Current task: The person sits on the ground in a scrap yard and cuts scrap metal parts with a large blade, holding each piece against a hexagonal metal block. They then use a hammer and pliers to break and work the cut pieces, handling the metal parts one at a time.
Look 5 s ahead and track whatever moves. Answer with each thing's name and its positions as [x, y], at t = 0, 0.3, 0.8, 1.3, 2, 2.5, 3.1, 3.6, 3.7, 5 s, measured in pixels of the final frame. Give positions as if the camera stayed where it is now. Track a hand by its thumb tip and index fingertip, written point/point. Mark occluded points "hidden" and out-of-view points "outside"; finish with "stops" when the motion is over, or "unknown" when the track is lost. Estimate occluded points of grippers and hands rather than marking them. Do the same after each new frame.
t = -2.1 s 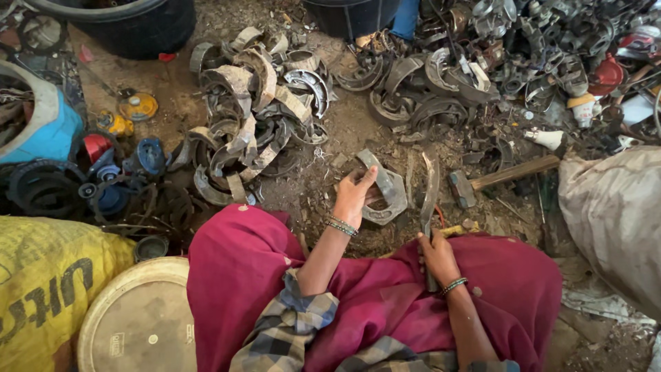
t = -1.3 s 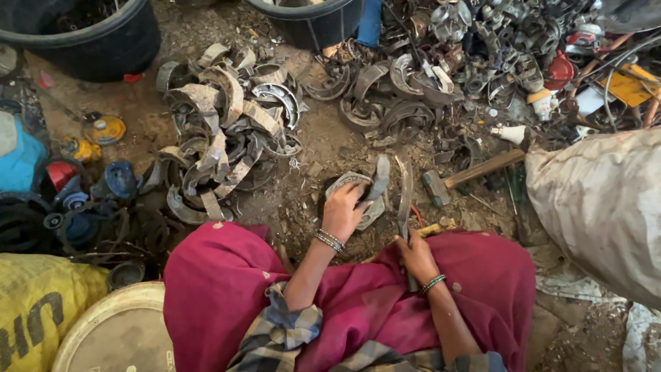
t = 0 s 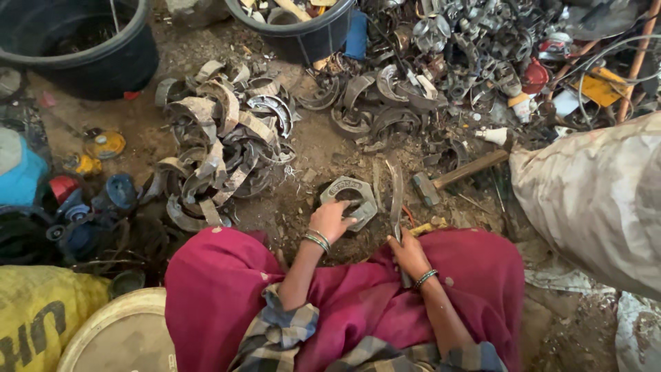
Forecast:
large curved blade: [396, 217] [389, 217] [389, 219] [428, 201] [380, 233] [377, 234] [412, 209] [419, 201] [447, 184] [427, 201]
left hand: [353, 220]/[347, 203] [349, 218]/[346, 207] [345, 219]/[344, 210] [340, 215]/[339, 215] [340, 218]/[341, 216] [343, 219]/[344, 219] [349, 218]/[347, 220] [350, 220]/[350, 221] stops
right hand: [387, 235]/[393, 231] [379, 231]/[384, 233] [384, 238]/[383, 234] [396, 264]/[411, 246] [386, 264]/[397, 253] [390, 264]/[399, 258] [407, 256]/[418, 245] [411, 254]/[422, 245] [427, 258]/[438, 251] [423, 253]/[432, 245]

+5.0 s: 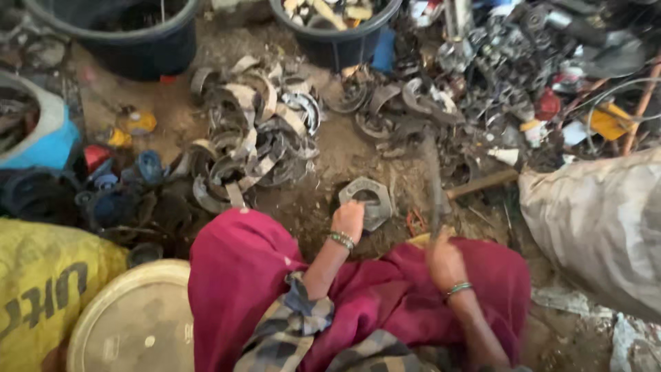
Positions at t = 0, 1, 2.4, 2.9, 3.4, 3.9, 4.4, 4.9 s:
large curved blade: [435, 191] [402, 215] [407, 229] [408, 229] [464, 210] [488, 219] [445, 201] [458, 190]
curved grey brake shoe: [369, 209] [361, 207] [355, 199] [359, 200] [358, 221] [346, 217] [348, 214] [352, 212]
left hand: [361, 206]/[362, 205] [347, 206]/[347, 208] [352, 193]/[346, 187] [353, 197]/[353, 195] [369, 228]/[357, 219] [355, 221]/[344, 213] stops
right hand: [427, 241]/[437, 234] [397, 252]/[409, 249] [396, 246]/[397, 249] [399, 251]/[398, 247] [424, 278]/[444, 252] [432, 282]/[445, 267] [420, 268]/[434, 254] [429, 265]/[437, 257]

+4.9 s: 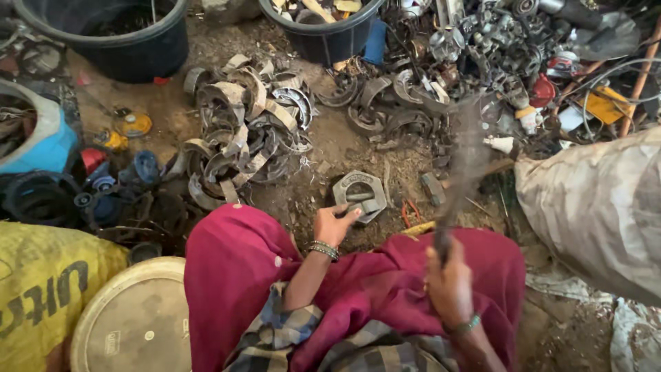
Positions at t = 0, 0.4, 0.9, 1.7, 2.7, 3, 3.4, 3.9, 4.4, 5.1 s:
large curved blade: [460, 181] [386, 208] [397, 215] [560, 201] [455, 173] [385, 225] [559, 243] [509, 178] [436, 185] [525, 211]
right hand: [432, 259]/[441, 251] [393, 262]/[402, 254] [397, 258]/[405, 251] [441, 250]/[450, 245] [423, 239]/[432, 238] [388, 258]/[396, 254] [434, 254]/[437, 250] [431, 246]/[443, 242] [419, 257]/[431, 245] [419, 258]/[432, 249]

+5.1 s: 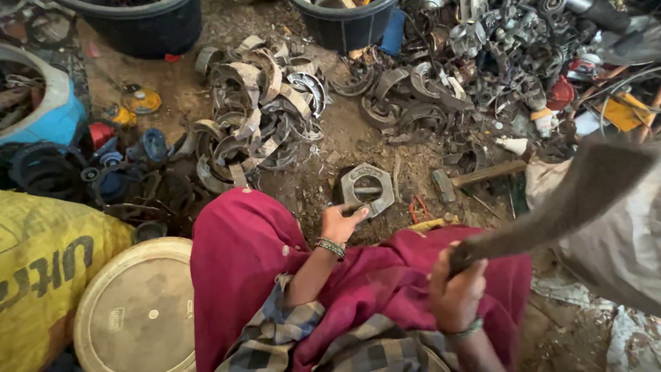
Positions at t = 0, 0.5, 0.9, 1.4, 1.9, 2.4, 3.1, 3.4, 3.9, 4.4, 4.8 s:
large curved blade: [553, 215] [575, 236] [443, 185] [401, 202] [408, 205] [392, 218] [401, 214] [414, 206] [404, 213] [420, 209] [409, 212]
curved grey brake shoe: [355, 209] [356, 208] [356, 208] [351, 209] [351, 205] [348, 201] [351, 200] [360, 203] [369, 222] [386, 212] [371, 184]
left hand: [367, 211]/[362, 207] [367, 210]/[363, 205] [367, 209]/[358, 203] [363, 205]/[353, 200] [359, 204]/[352, 201] [350, 198]/[347, 199] [342, 193]/[340, 194] [329, 193]/[339, 200] [341, 208]/[348, 210] [374, 218]/[369, 205] [364, 192]/[358, 176]
right hand: [434, 257]/[448, 248] [452, 261]/[464, 252] [429, 248]/[437, 243] [399, 252]/[407, 245] [403, 245]/[415, 235] [391, 256]/[402, 245] [397, 250]/[404, 247] [395, 232]/[404, 229] [392, 246]/[395, 238] [406, 230]/[406, 229] [401, 230]/[398, 228]

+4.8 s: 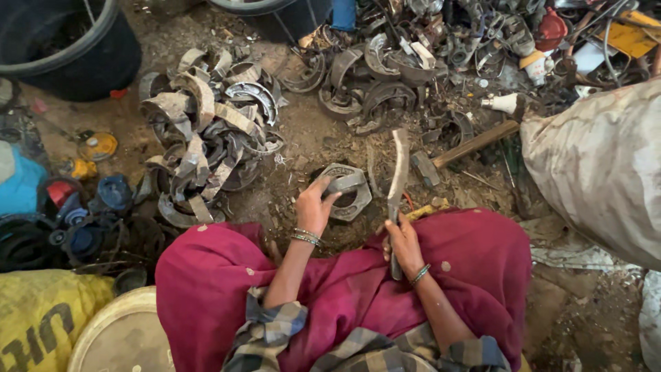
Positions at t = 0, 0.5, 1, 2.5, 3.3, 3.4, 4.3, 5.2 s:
large curved blade: [393, 202] [413, 163] [435, 154] [376, 187] [419, 171] [419, 170] [422, 173] [420, 177]
curved grey brake shoe: [345, 183] [348, 185] [346, 188] [345, 185] [320, 151] [279, 131] [174, 167] [154, 182]
left hand: [339, 193]/[330, 177] [338, 200]/[334, 183] [338, 203]/[335, 187] [339, 197]/[335, 184] [322, 165]/[309, 159] [282, 152]/[271, 143] [178, 170]/[181, 170] [210, 161]/[155, 163]
right hand: [388, 223]/[385, 220] [399, 227]/[415, 201] [410, 230]/[430, 206] [385, 223]/[391, 207] [395, 191]/[404, 175] [395, 191]/[403, 177] [399, 204]/[405, 190] [399, 211]/[416, 184]

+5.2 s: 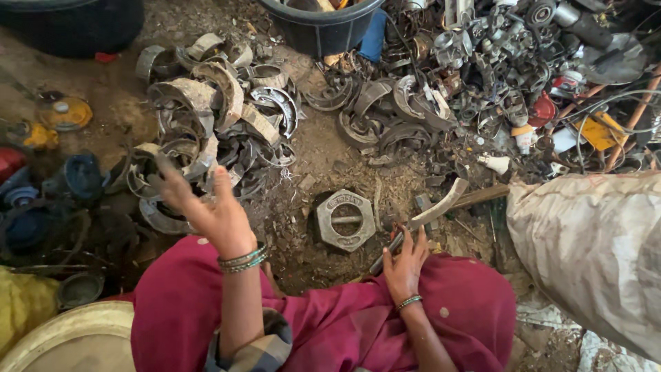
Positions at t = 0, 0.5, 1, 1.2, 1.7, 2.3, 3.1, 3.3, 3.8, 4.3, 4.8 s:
large curved blade: [421, 220] [421, 220] [421, 220] [421, 220] [421, 220] [421, 220] [421, 220] [421, 220] [416, 228] [447, 172] [423, 165]
curved dark brake shoe: [437, 121] [437, 121] [434, 126] [451, 162] [389, 231] [374, 231] stops
left hand: [220, 170]/[158, 160] [244, 167]/[211, 146] [253, 166]/[235, 148] [275, 171]/[267, 157] [372, 235]/[362, 219] [357, 230]/[348, 222] [347, 256]/[348, 239] [346, 259]/[348, 238] [347, 260]/[350, 239] stops
right hand: [385, 251]/[406, 228] [428, 131]/[451, 102] [433, 136]/[442, 124] [458, 164]/[457, 153] [405, 232]/[389, 230] [386, 238]/[375, 231] [422, 235]/[426, 228] [414, 234]/[416, 229] [395, 231]/[398, 227] [441, 179]/[442, 172] [463, 201]/[471, 194]

